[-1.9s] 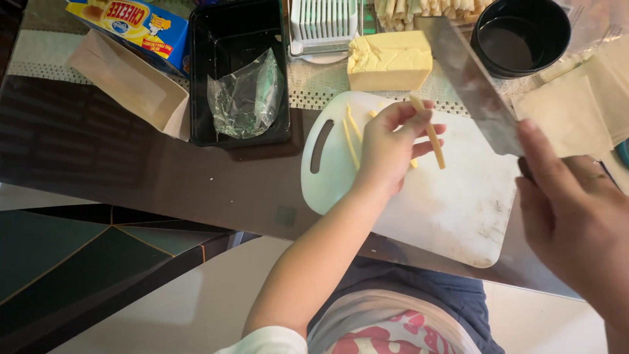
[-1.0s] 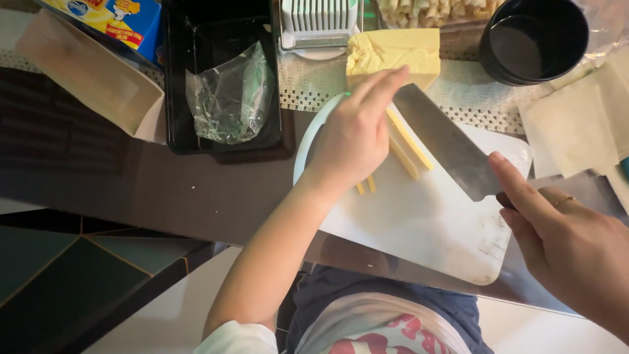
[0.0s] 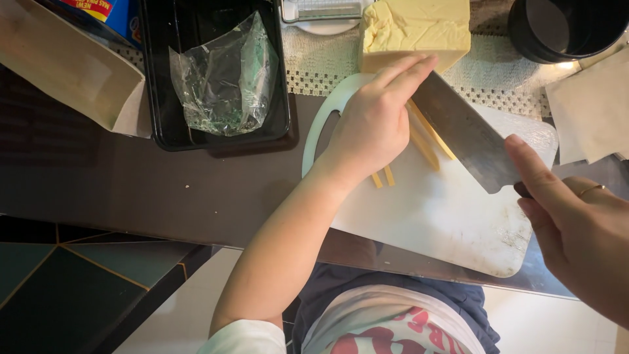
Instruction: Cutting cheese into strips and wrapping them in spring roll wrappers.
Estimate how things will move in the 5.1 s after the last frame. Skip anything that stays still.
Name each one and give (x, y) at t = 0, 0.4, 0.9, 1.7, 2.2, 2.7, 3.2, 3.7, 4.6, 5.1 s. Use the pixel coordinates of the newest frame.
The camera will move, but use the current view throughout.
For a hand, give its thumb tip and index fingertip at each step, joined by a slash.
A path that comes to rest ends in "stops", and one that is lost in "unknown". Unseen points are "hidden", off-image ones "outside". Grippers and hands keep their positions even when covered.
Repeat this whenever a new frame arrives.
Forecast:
steel cleaver with dark handle: (468, 135) (465, 133) (461, 133) (457, 126) (450, 115) (453, 117) (458, 124) (423, 135) (430, 130) (441, 122)
yellow cheese strip: (432, 132) (432, 132) (432, 132) (432, 119) (429, 116) (423, 132) (415, 180) stops
left hand: (396, 101)/(434, 54) (394, 97)/(430, 57) (394, 101)/(427, 59) (384, 96)/(407, 46) (381, 87)/(412, 74) (383, 114)/(394, 92) (371, 167)/(337, 121) (339, 103)/(386, 94) (378, 111)/(383, 106) (402, 127)/(404, 115)
right hand: (524, 200)/(513, 147) (516, 194)/(506, 143) (516, 196)/(500, 146) (499, 207)/(507, 151) (505, 210)/(514, 146) (501, 211)/(506, 147) (511, 211)/(516, 154) (496, 222)/(487, 159) (501, 215)/(493, 154) (515, 212)/(512, 149)

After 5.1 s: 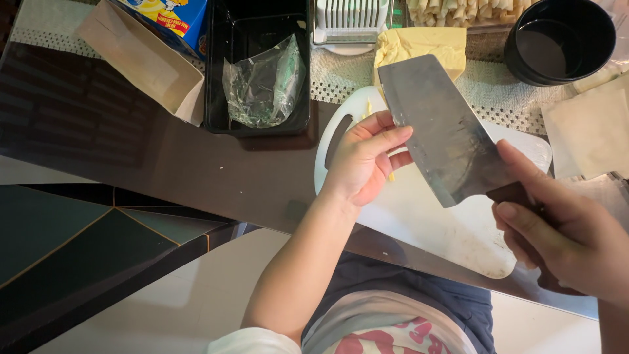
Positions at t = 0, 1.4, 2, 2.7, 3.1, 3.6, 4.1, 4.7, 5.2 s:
steel cleaver with dark handle: (441, 133) (446, 123) (457, 113) (455, 151) (448, 155) (447, 154) (444, 154) (440, 157) (440, 145)
yellow cheese strip: hidden (396, 124) (365, 183) (382, 173) stops
left hand: (402, 130)/(404, 121) (399, 128)/(397, 117) (363, 172)/(353, 155) (390, 136)/(400, 114) (389, 122)/(415, 84) (384, 124)/(412, 86) (382, 124)/(412, 83) (379, 130)/(408, 91) (383, 129)/(413, 79)
right hand: (511, 216)/(505, 157) (519, 215)/(517, 152) (518, 204)/(521, 146) (503, 222)/(505, 173) (491, 217)/(487, 172) (493, 214)/(483, 166) (490, 212)/(481, 168) (494, 222)/(473, 170) (478, 209)/(473, 157)

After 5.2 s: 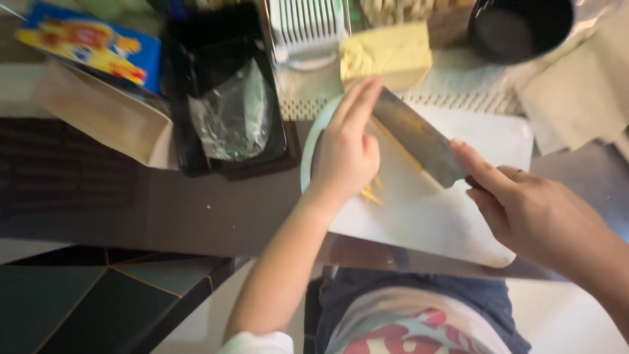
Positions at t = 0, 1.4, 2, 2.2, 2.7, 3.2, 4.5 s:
steel cleaver with dark handle: (421, 138) (453, 127) (456, 137) (454, 139) (460, 137) (487, 136) (496, 126)
yellow cheese strip: (398, 145) (402, 145) (368, 143) stops
yellow cheese strip: hidden hidden hidden hidden hidden (432, 133) (433, 147)
left hand: (360, 132)/(378, 79) (401, 157)/(360, 111) (412, 131)/(419, 122) (414, 133)/(417, 125) (423, 134)/(422, 123) (426, 122)/(434, 106) (401, 123)/(395, 90)
right hand: (469, 196)/(455, 145) (504, 204)/(504, 145) (535, 213)/(523, 154) (531, 213)/(518, 156) (536, 216)/(525, 155) (564, 219)/(551, 149) (560, 216)/(572, 157)

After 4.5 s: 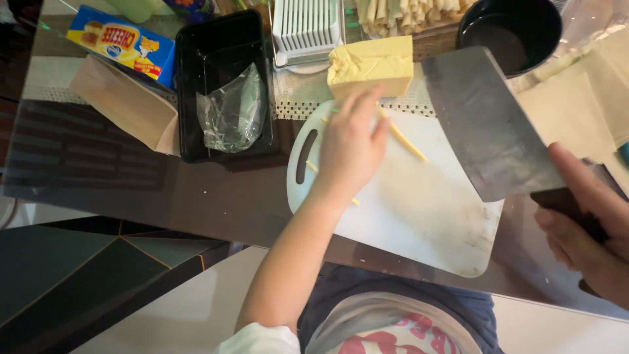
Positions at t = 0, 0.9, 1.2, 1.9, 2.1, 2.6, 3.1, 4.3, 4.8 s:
steel cleaver with dark handle: (489, 128) (448, 141) (426, 153) (409, 150) (408, 149) (405, 149) (397, 149) (407, 137) (415, 137)
yellow cheese strip: (341, 129) (341, 129) (341, 129) (341, 129) (341, 129) (341, 129) (341, 129) (356, 135) (332, 131)
yellow cheese strip: (402, 137) (375, 113) stops
left hand: (387, 118)/(381, 87) (355, 110)/(360, 91) (361, 115)/(360, 95) (356, 107)/(356, 97) (356, 106)/(357, 97) (354, 107)/(355, 100) (354, 110)/(354, 101) (367, 143)/(373, 110) (367, 126)/(376, 126)
right hand: (550, 221)/(563, 161) (522, 209)/(507, 154) (487, 209)/(468, 162) (486, 209)/(466, 161) (484, 208)/(463, 159) (479, 204)/(458, 161) (469, 206)/(450, 167) (462, 204)/(449, 153) (489, 219)/(483, 156)

